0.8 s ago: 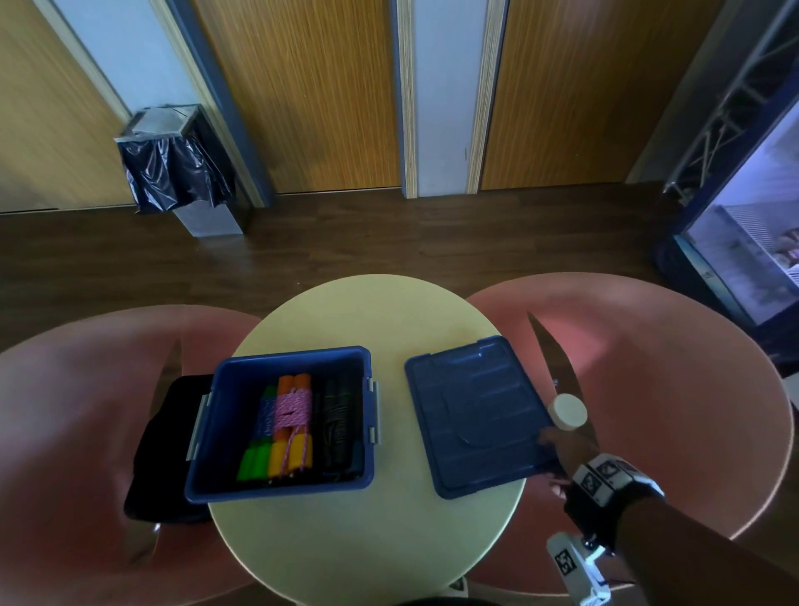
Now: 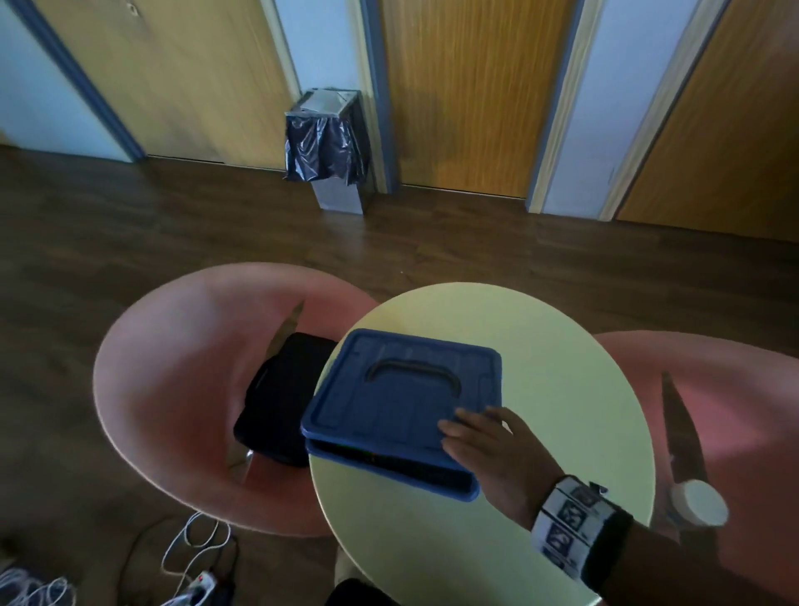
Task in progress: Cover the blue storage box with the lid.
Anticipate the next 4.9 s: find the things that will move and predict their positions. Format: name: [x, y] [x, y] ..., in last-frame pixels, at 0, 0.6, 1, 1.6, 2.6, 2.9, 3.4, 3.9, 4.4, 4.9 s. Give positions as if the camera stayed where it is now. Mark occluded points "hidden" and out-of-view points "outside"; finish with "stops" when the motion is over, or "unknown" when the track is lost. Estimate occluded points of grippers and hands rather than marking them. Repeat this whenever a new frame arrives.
blue storage box with grey latches: [395, 457] [395, 457] hidden hidden [493, 395] stops

